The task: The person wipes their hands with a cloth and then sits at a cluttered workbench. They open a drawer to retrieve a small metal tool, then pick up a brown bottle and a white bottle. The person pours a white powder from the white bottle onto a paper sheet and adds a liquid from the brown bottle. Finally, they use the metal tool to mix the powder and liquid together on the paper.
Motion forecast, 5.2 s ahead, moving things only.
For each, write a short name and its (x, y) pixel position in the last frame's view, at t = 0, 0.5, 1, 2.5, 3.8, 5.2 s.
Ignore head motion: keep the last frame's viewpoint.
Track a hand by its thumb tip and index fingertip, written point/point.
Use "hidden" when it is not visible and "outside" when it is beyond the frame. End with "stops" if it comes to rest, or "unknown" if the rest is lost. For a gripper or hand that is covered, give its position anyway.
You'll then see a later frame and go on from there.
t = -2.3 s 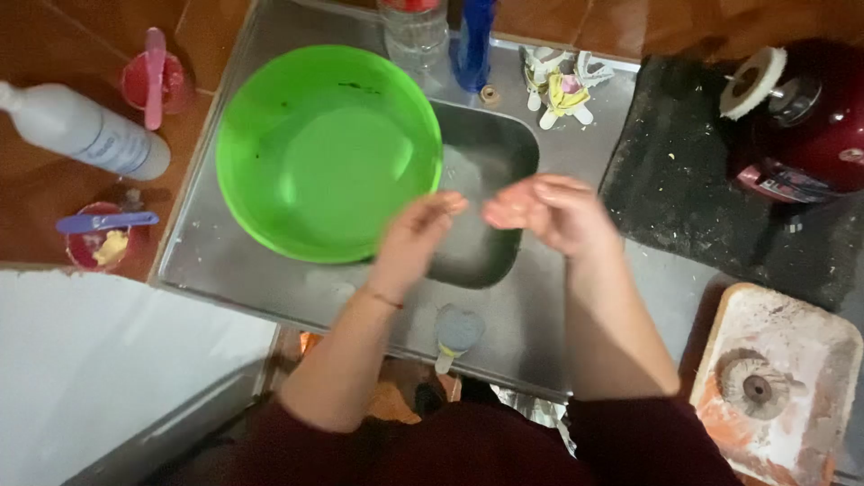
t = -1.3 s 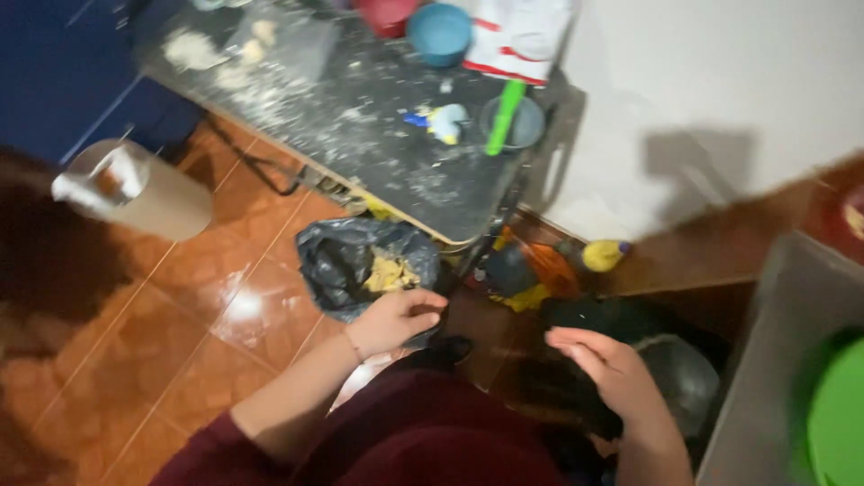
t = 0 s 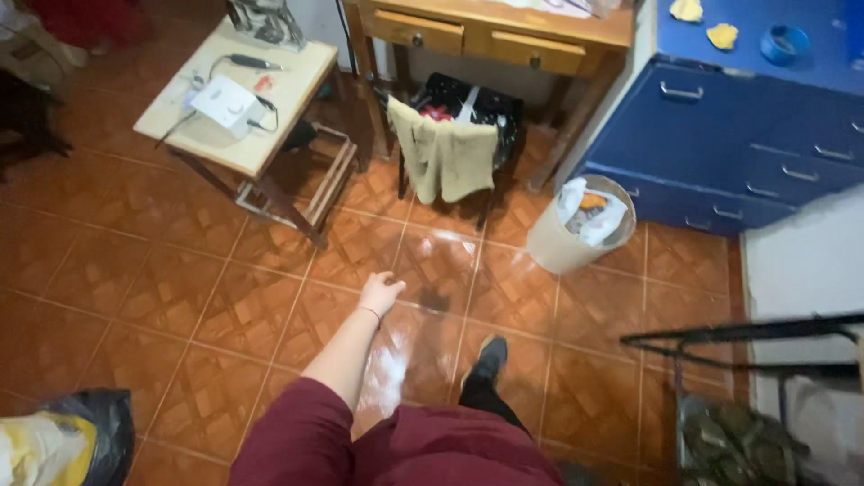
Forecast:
beige cloth towel: (443, 154) (436, 148) (442, 31) (232, 36) (269, 175) (448, 142)
left hand: (404, 281)/(392, 271) (389, 191)/(382, 181) (440, 84)/(419, 29) (238, 114)/(197, 47) (183, 150)/(205, 159) (262, 170)/(267, 170)

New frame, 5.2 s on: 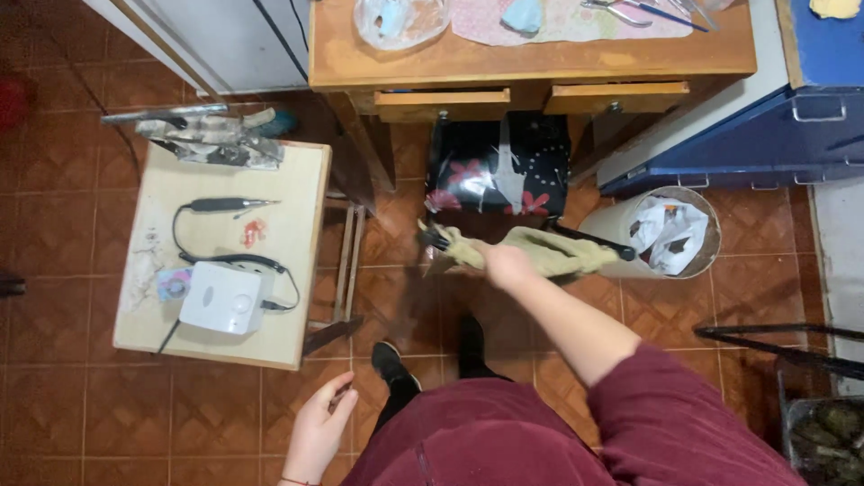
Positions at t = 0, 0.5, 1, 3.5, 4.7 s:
beige cloth towel: (537, 254) (569, 357) (559, 355) hidden hidden
black floral chair: (499, 175) (510, 244) (512, 252) (512, 252) hidden
left hand: (351, 395)/(347, 378) (290, 382)/(294, 365) (331, 321)/(335, 303) (250, 286)/(256, 267) (485, 136)/(491, 116)
right hand: (483, 270)/(471, 243) (542, 383)/(511, 357) (513, 285)/(505, 286) (391, 93)/(390, 82) (678, 36)/(678, 33)

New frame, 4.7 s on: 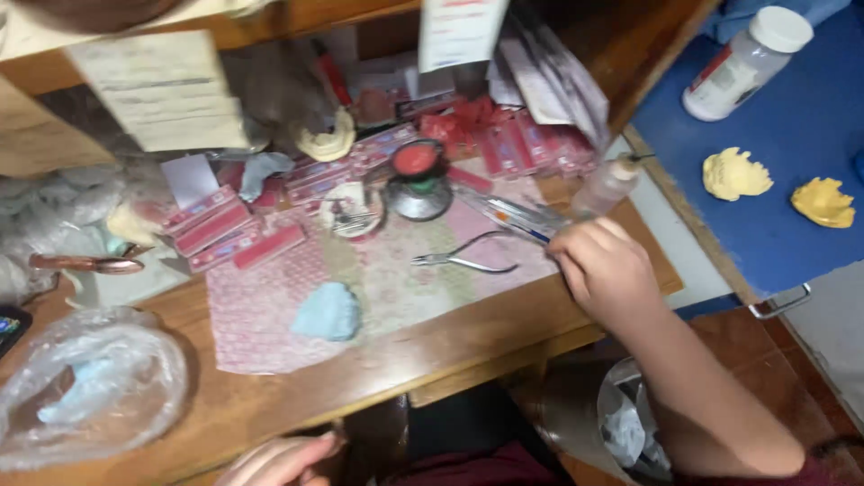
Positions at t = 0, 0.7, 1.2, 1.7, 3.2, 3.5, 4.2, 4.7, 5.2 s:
blue-handled paintbrush: (524, 228) outside outside outside (537, 448) (512, 473) hidden hidden hidden
wooden drawer with cutters and toothbrush: (499, 367) (499, 367) (499, 367) (499, 367) (523, 441) (514, 445) (501, 373) (492, 371) (492, 371)
metal pliers: (466, 255) (466, 255) (466, 255) (466, 255) (466, 255) (466, 255) (454, 258) (531, 214) (536, 202)
right hand: (558, 252)/(557, 251) (836, 374)/(854, 376) outside outside (541, 399)/(527, 390) (525, 403)/(508, 395) (473, 282)/(461, 270) (558, 233)/(558, 225) (451, 272)/(459, 262)

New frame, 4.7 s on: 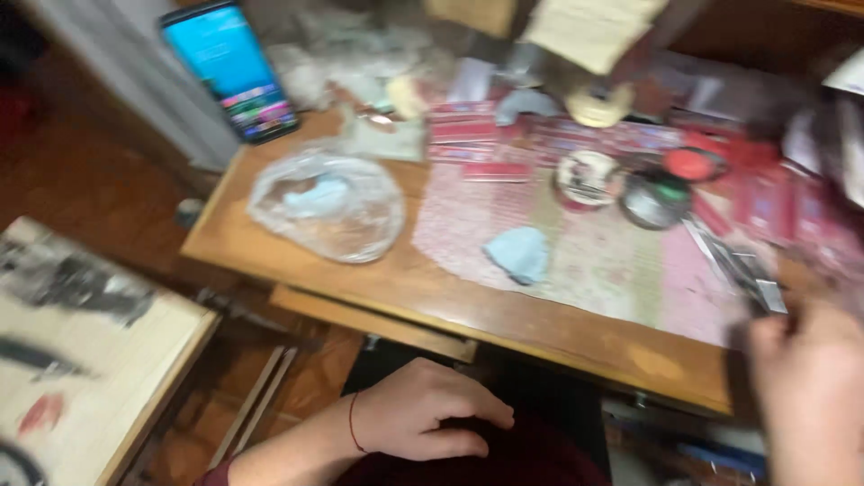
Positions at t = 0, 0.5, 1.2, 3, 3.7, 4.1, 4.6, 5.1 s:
metal pliers: (759, 281) (785, 276) stops
light blue dental cast: (517, 254) (517, 254) (523, 251) (458, 238) stops
white paper sheet: hidden hidden hidden (266, 207) (587, 299) (617, 290) (595, 294) (592, 306)
left hand: (485, 450)/(504, 421) (387, 318)/(389, 289) (528, 288)/(518, 204) (207, 243)/(177, 241) (486, 322)/(498, 310) (559, 349)/(585, 328) (559, 331)/(610, 296) (574, 376)/(605, 296)
right hand: (780, 317)/(786, 310) (659, 276)/(673, 272) (598, 291)/(603, 284) unknown

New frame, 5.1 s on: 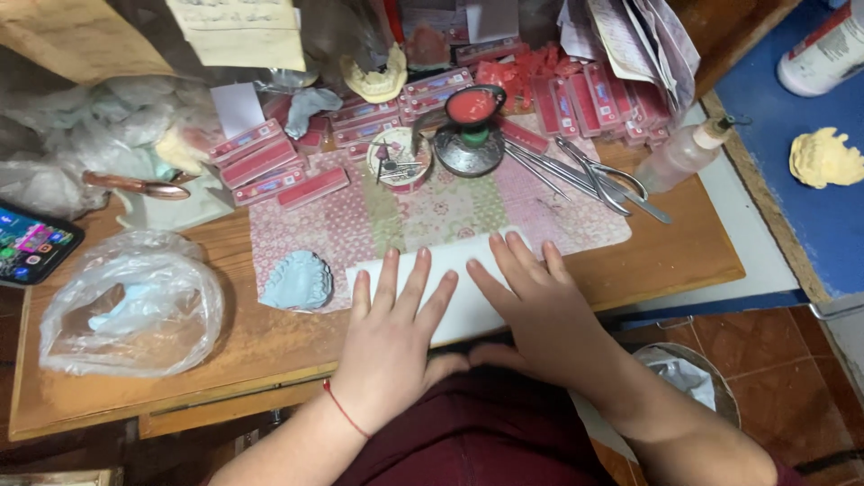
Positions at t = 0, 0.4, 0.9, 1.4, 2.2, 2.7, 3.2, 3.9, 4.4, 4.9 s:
wooden drawer with brushes and tape: (243, 406) (243, 406) (243, 406) (243, 406) (243, 406) (243, 406) (248, 410) outside outside outside
white paper sheet: (445, 286) (516, 390) (151, 266) (454, 262) (441, 294) (380, 328) (347, 403) stops
small clear glass cup: hidden hidden hidden hidden hidden hidden hidden hidden outside (422, 283)
left hand: (459, 357)/(452, 272) (427, 404)/(454, 377) (219, 361)/(205, 317) (389, 325)/(431, 285) (430, 322)/(435, 266) (412, 353)/(411, 313) (280, 445)/(263, 424) outside (171, 468)/(174, 466) outside/(154, 477)
right hand: (478, 348)/(474, 262) (594, 351)/(566, 328) (356, 320)/(364, 250) (701, 305)/(733, 311) (456, 300)/(469, 229) (495, 283)/(522, 206) (528, 291)/(541, 287) outside outside/(200, 475) (431, 320)/(419, 250)

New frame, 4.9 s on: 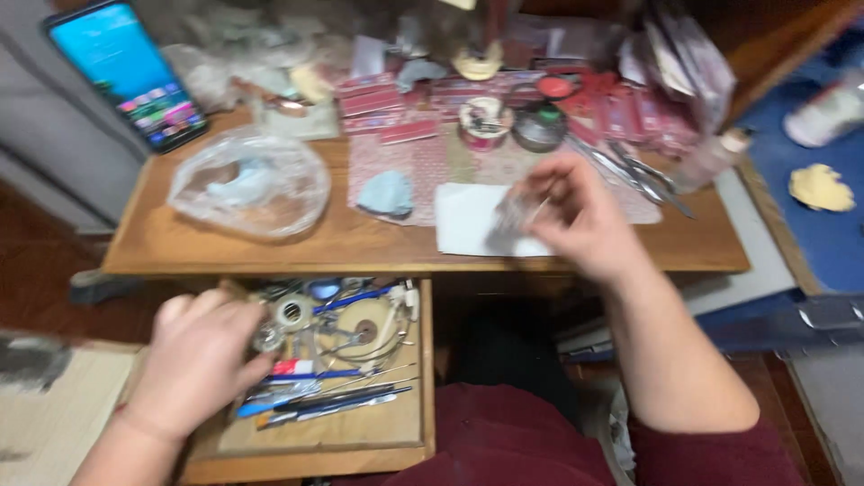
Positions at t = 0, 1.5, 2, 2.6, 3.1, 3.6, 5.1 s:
wooden drawer with brushes and tape: (324, 398) (324, 398) (324, 398) (322, 376) (355, 277) (368, 262) hidden
small clear glass cup: (520, 213) hidden hidden hidden (586, 190) stops
small clear glass cup: (267, 337) hidden hidden (539, 214) stops
thin metal spatula: hidden hidden (328, 398) (402, 303) (633, 223) (622, 215) (637, 219)
left hand: (270, 358)/(267, 320) (298, 363)/(308, 346) (278, 388)/(291, 392) outside/(309, 462) (353, 355)/(334, 281) (554, 236)/(549, 178) (391, 252)/(383, 221)
right hand: (531, 232)/(533, 177) (536, 233)/(537, 227) (374, 397)/(380, 391) (432, 326)/(429, 311) (653, 242)/(659, 234) (641, 226)/(655, 213) unknown

